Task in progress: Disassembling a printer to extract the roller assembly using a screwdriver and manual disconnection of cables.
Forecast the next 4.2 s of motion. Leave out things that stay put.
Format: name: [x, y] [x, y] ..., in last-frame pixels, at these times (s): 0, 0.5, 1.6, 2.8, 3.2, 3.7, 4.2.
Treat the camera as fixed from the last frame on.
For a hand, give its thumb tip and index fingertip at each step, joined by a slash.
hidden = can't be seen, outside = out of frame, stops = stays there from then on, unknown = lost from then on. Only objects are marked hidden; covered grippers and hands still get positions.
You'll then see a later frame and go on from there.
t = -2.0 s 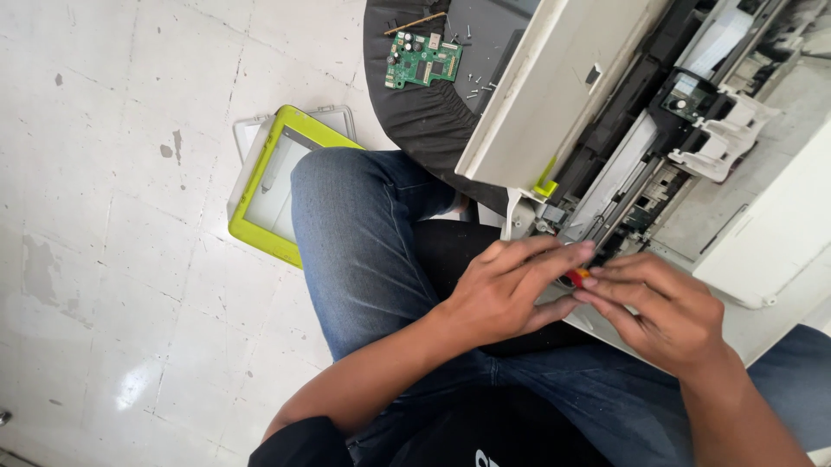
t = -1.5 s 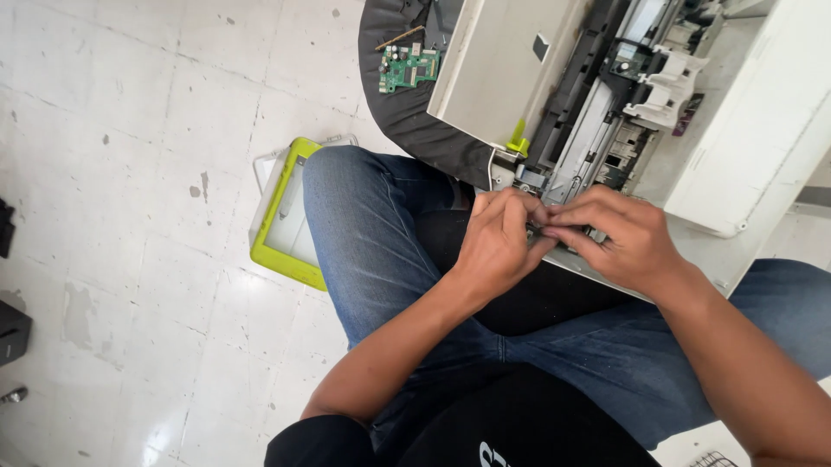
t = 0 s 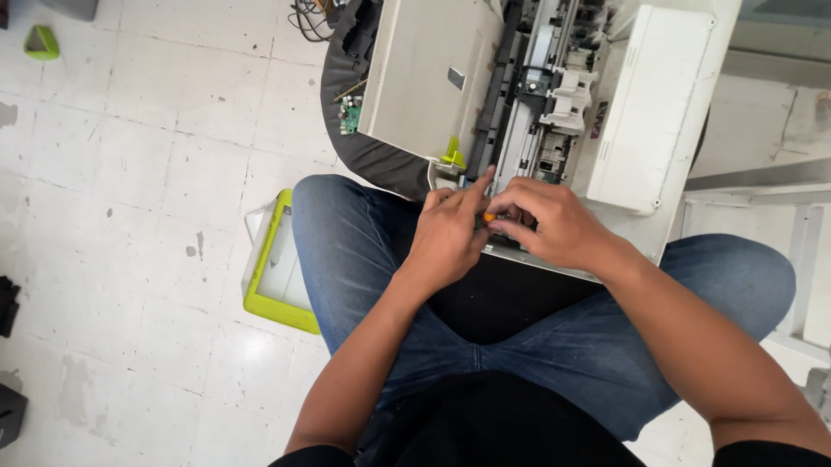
left hand: [484, 227]/[488, 173] [483, 225]/[482, 167] [488, 227]/[497, 174] [499, 230]/[493, 173] [496, 224]/[493, 162] [499, 230]/[499, 165] [500, 223]/[490, 192]

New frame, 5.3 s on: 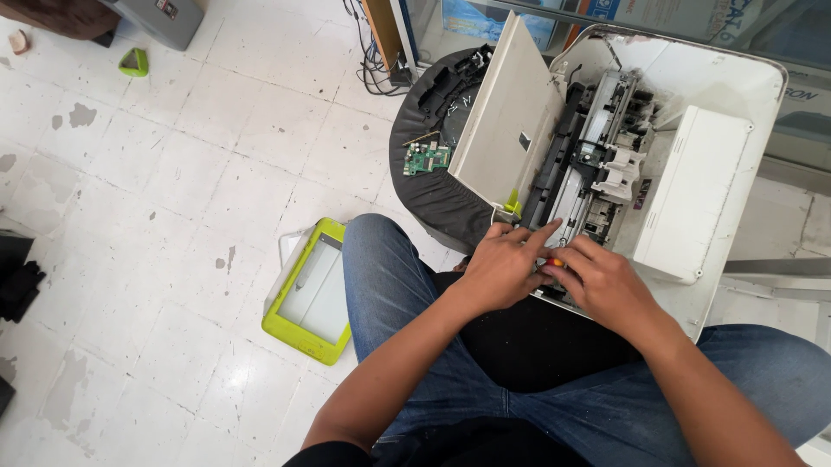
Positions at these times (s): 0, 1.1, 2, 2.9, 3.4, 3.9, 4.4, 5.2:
right hand: [549, 269]/[550, 260] [554, 278]/[548, 274] [555, 281]/[552, 275] [548, 274]/[558, 263] [549, 279]/[551, 264] [562, 278]/[546, 274] [556, 279]/[549, 279] [558, 276]/[556, 255]

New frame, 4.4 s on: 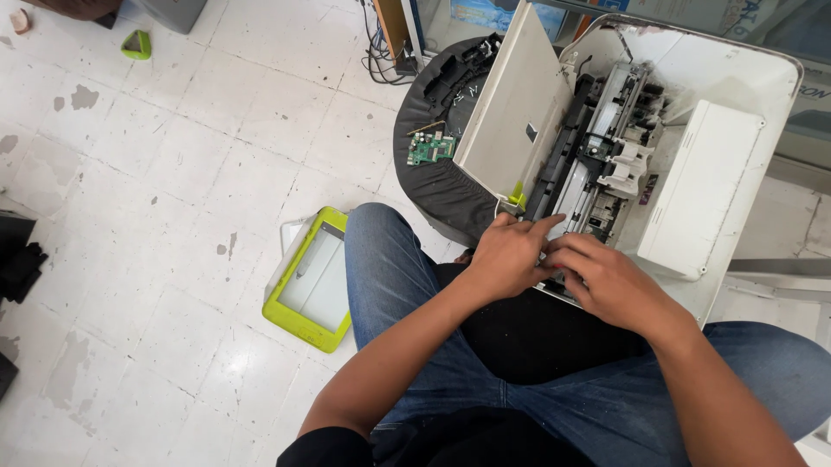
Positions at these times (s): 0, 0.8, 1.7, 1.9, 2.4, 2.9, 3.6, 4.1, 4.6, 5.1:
red and yellow screwdriver: [557, 257] [563, 257] [531, 218] [486, 205] [463, 217] [459, 205] [465, 203] stops
left hand: [547, 269]/[558, 218] [552, 269]/[555, 220] [548, 239]/[534, 209] [495, 213]/[484, 191] [462, 215]/[463, 202] [457, 194]/[462, 199] [464, 194]/[464, 196] [467, 193]/[465, 193] stops
right hand: [559, 273]/[552, 273] [561, 270]/[560, 248] [595, 241]/[596, 219] [589, 241]/[587, 223] [566, 249]/[563, 233] [582, 257]/[551, 235] [541, 223]/[611, 196] [544, 219]/[603, 206] [547, 208]/[608, 201] [556, 212]/[609, 209]

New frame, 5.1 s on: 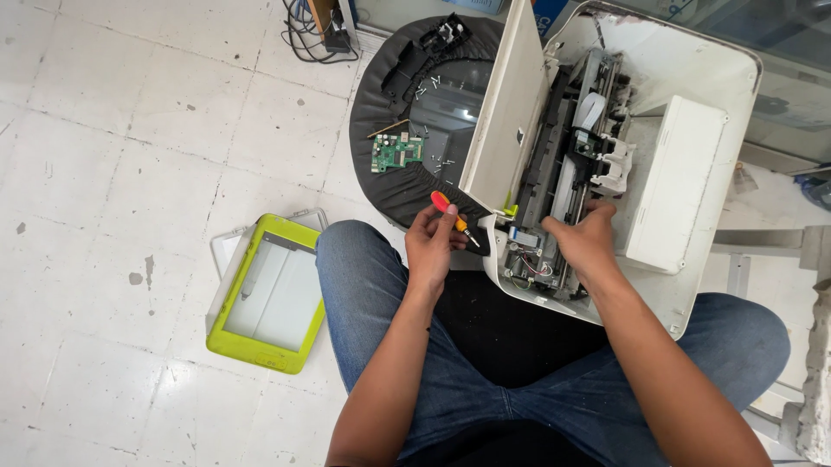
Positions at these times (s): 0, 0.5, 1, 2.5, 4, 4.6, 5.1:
white printer body with open flap: [613, 166] [618, 171] [617, 170] [609, 178] [620, 181] [629, 183] [630, 180]
printer roller and carriage assembly: [586, 153] [590, 155] [587, 153] [579, 160] [582, 166] [589, 170] [590, 171]
right hand: [546, 219]/[593, 209] [551, 221]/[600, 210] [546, 223]/[594, 209] [565, 195]/[592, 197] [570, 101]/[613, 105] [584, 97]/[619, 109] [583, 94]/[631, 93]

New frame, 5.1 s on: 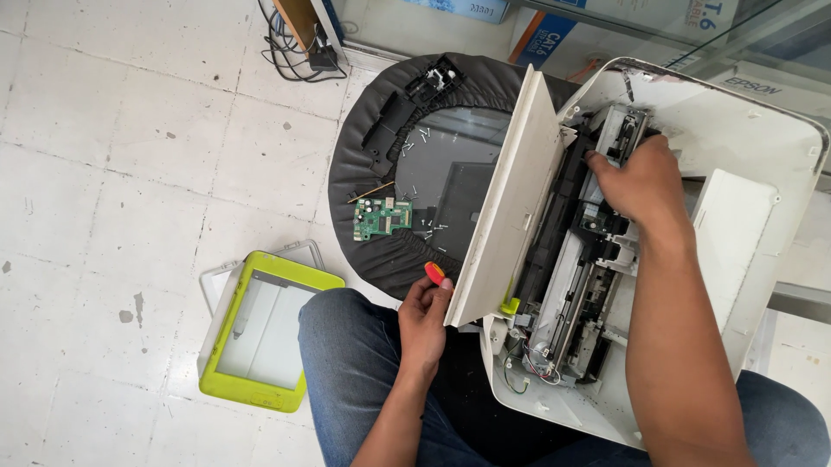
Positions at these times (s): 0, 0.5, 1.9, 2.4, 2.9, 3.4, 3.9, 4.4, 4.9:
left hand: [446, 281]/[447, 276] [447, 280]/[445, 274] [453, 288]/[447, 274] [448, 281]/[447, 276] [449, 282]/[447, 277] [448, 283]/[448, 279] [449, 279]/[449, 280] [448, 279]/[450, 280] [458, 294]/[444, 278]
right hand: [591, 152]/[650, 147] [591, 152]/[644, 152] [648, 125]/[644, 120] [645, 120]/[643, 122] [645, 127]/[639, 124] [642, 117]/[634, 129] [648, 118]/[644, 131] [646, 122]/[635, 120] [596, 115]/[629, 137]

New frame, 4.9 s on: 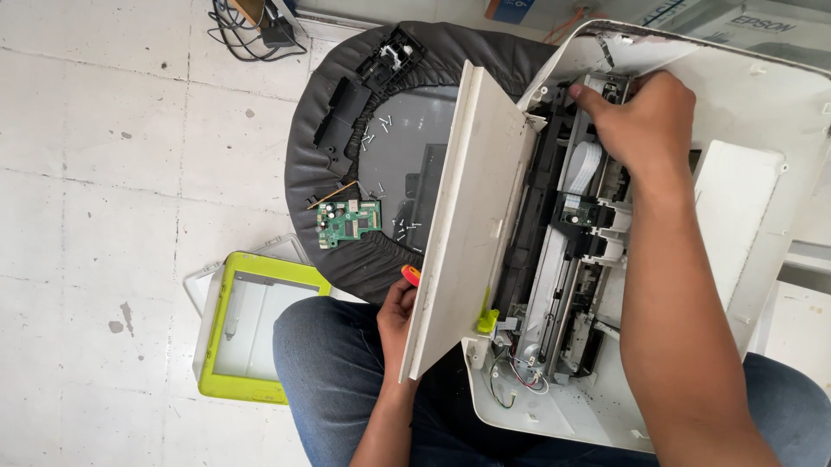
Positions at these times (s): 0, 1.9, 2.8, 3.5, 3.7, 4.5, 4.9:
white printer body with open flap: [623, 236] [611, 242] [615, 253] [622, 284] [642, 289] stops
printer roller and carriage assembly: [575, 223] [570, 218] [569, 232] [563, 234] [558, 222] [578, 246] [573, 242]
left hand: [437, 296]/[423, 277] [420, 295]/[415, 277] [523, 421]/[516, 402] [592, 346]/[554, 280] [557, 328]/[541, 271] [611, 330]/[542, 262] [617, 193]/[559, 156]
right hand: [576, 88]/[615, 112] [604, 69]/[624, 65] [645, 222]/[651, 213] [589, 281]/[617, 205] [589, 258]/[609, 196] [609, 269]/[627, 200] [625, 271]/[646, 203]

